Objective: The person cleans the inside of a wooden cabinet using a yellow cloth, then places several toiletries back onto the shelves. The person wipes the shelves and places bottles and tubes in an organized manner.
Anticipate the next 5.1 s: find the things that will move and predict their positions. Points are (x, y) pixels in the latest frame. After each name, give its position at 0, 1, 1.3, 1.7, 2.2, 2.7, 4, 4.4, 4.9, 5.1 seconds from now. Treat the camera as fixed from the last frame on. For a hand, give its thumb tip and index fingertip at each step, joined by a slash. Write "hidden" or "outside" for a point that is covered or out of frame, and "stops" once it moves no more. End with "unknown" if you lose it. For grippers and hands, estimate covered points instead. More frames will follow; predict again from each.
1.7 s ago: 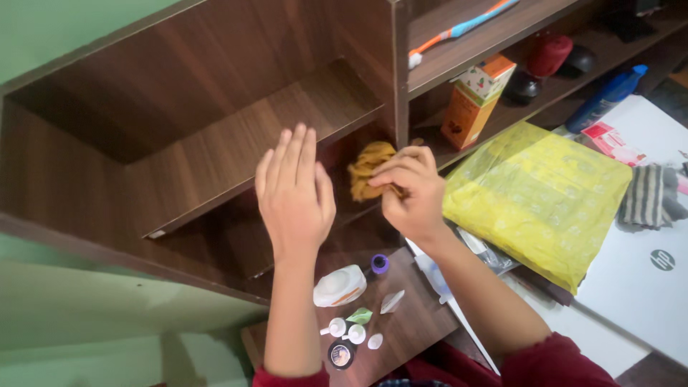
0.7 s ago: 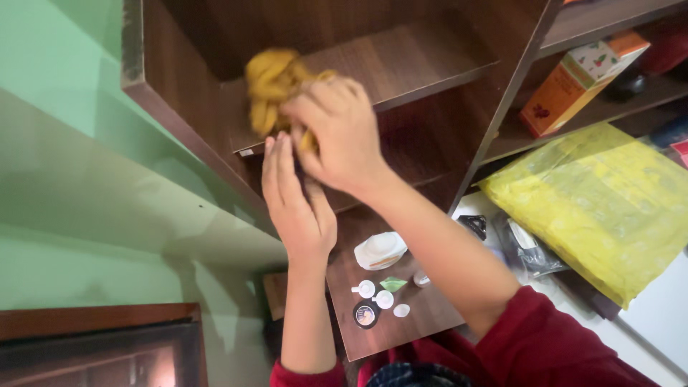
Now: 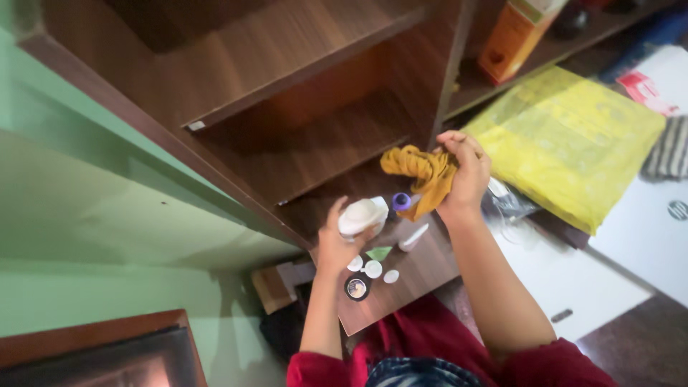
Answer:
yellow cloth: (424, 177) (417, 114) (459, 114) (456, 56) (347, 129) (314, 127) (347, 126) (312, 133) (404, 68) (333, 65)
large white and orange lotion bottle: (363, 218) (367, 171) (397, 143) (390, 110) (351, 89) (333, 95) (375, 96) (347, 121) (375, 144) (384, 158)
left hand: (373, 229)/(347, 199) (371, 159)/(336, 133) (390, 102)/(363, 81) (362, 121)/(375, 104) (340, 119)/(345, 97) (318, 144)/(327, 103) (374, 161)/(390, 69) (374, 183)/(378, 44) (415, 201)/(403, 64) (413, 205)/(429, 87)
right hand: (451, 141)/(444, 139) (446, 148)/(445, 116) (454, 153)/(460, 88) (489, 49)/(492, 8) (413, 129)/(433, 97) (391, 164)/(366, 113) (438, 158)/(464, 16) (418, 143)/(409, 42) (501, 53)/outside (491, 14)/outside

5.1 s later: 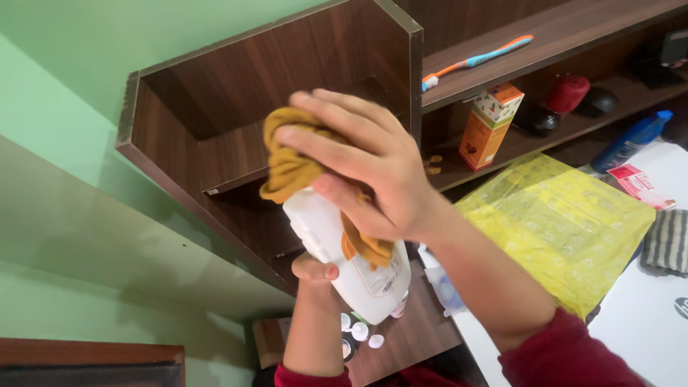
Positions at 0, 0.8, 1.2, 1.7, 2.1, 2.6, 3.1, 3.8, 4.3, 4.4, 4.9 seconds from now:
yellow cloth: (301, 167) (341, 239) (410, 183) (391, 222) (361, 274) stops
large white and orange lotion bottle: (342, 231) (276, 215) (279, 201) (261, 192) (276, 136) (308, 22) (316, 11) outside (331, 1) (331, 3) outside
left hand: (331, 270)/(357, 187) (272, 260)/(273, 158) (303, 227)/(255, 157) (319, 204)/(244, 170) (342, 147)/(212, 138) (368, 9)/outside (368, 15)/outside (350, 53)/(284, 17) (344, 59)/(285, 27) (345, 60)/(286, 30) (341, 53)/(274, 27)
right hand: (325, 172)/(309, 128) (359, 252)/(346, 221) (423, 196)/(414, 181) (390, 207)/(388, 202) (368, 218)/(367, 151) (375, 76)/(363, 12) (365, 30)/outside outside outside outside outside

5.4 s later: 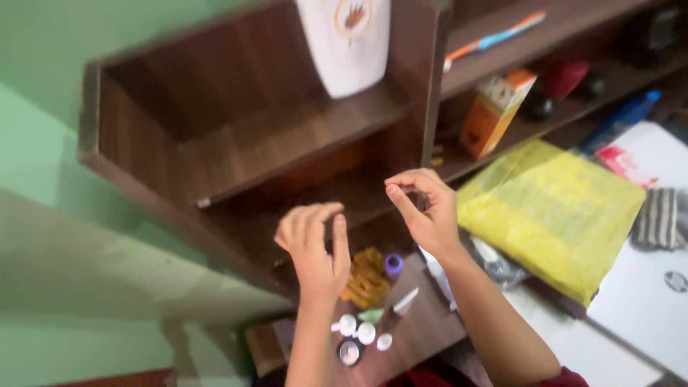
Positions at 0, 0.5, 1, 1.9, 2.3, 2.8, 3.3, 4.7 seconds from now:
white face wash tube with red cap: (404, 302) (404, 302) (404, 302) (429, 298) (415, 299) (269, 91) (253, 20) (251, 7)
left hand: (343, 219)/(338, 207) (359, 318)/(360, 310) (391, 321)/(387, 303) (420, 300)/(416, 288) (402, 307)/(388, 280) (275, 133)/(257, 100) (259, 59)/(245, 36) (275, 81)/(263, 79)
right hand: (392, 187)/(392, 182) (400, 273)/(400, 269) (419, 299)/(430, 268) (420, 322)/(432, 288) (392, 322)/(410, 286) (274, 153)/(313, 94) (268, 89)/(289, 51) (276, 92)/(291, 54)

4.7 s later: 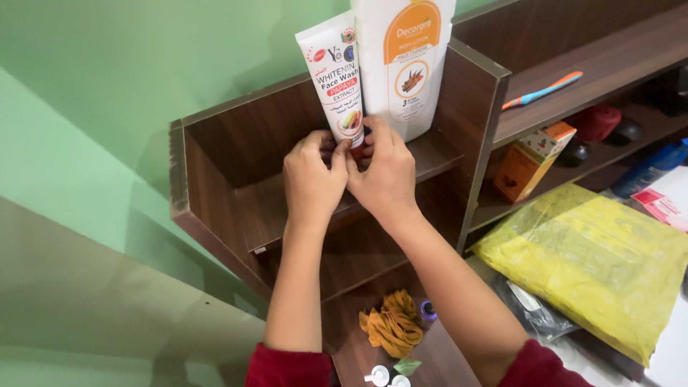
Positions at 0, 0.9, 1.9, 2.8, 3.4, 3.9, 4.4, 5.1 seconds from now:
green tube: (406, 367) (406, 367) (435, 370) (387, 208) (386, 119) (378, 119) (306, 134) (302, 126)
left hand: (345, 142)/(333, 139) (398, 358)/(396, 343) (429, 377)/(422, 359) (380, 224)/(367, 207) (385, 146)/(372, 135) (379, 148)/(362, 135) (312, 156)/(301, 146) (311, 151)/(300, 147)
right hand: (345, 151)/(363, 120) (437, 351)/(432, 339) (454, 362)/(451, 353) (386, 254)/(410, 209) (382, 158)/(399, 124) (375, 159)/(390, 125) (322, 177)/(331, 148) (324, 166)/(333, 141)

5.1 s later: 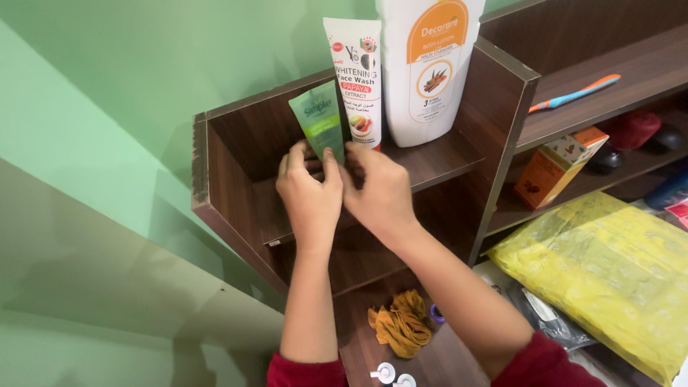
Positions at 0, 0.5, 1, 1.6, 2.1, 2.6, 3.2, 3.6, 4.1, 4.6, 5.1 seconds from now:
green tube: (320, 124) (321, 125) (326, 122) (332, 124) (328, 129) (325, 127) (318, 125) (318, 139) (356, 130) (321, 124) (320, 120)
left hand: (328, 149)/(317, 143) (326, 149)/(315, 140) (342, 150)/(317, 137) (349, 147)/(315, 140) (348, 149)/(312, 146) (346, 149)/(316, 151) (346, 154)/(317, 165) (349, 162)/(321, 168) (380, 163)/(356, 167) (357, 157)/(333, 170) (351, 155)/(328, 166)
right hand: (339, 164)/(349, 140) (353, 136)/(379, 118) (356, 140)/(386, 111) (374, 16)/outside (376, 29)/(352, 23) (381, 17)/(363, 21) (415, 164)/(413, 159) (425, 196)/(426, 189) (427, 199)/(428, 193) (426, 199)/(426, 192) (422, 202)/(421, 195)

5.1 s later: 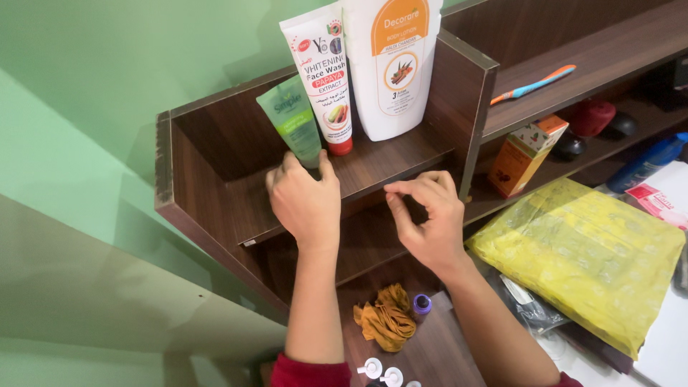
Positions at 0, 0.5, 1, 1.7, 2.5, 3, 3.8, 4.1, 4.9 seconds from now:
small white spray bottle: (372, 368) (372, 368) (372, 368) (377, 352) (345, 358) (250, 259) (230, 162) (222, 170) (228, 166)
small white spray bottle: (392, 376) (392, 376) (392, 376) (393, 364) (390, 348) (298, 253) (255, 166) (258, 165) (255, 159)
left hand: (323, 153)/(302, 165) (312, 159)/(296, 160) (343, 293)/(346, 281) (378, 359)/(376, 345) (333, 353)/(331, 335) (258, 218)/(245, 191) (230, 153)/(207, 128) (251, 191)/(220, 169) (256, 191)/(231, 182)
right hand: (393, 194)/(391, 186) (401, 209)/(399, 202) (396, 292)/(393, 283) (396, 368)/(392, 363) (412, 323)/(410, 305) (330, 175)/(316, 153) (275, 163)/(259, 127) (279, 186)/(280, 150) (278, 179)/(276, 138)

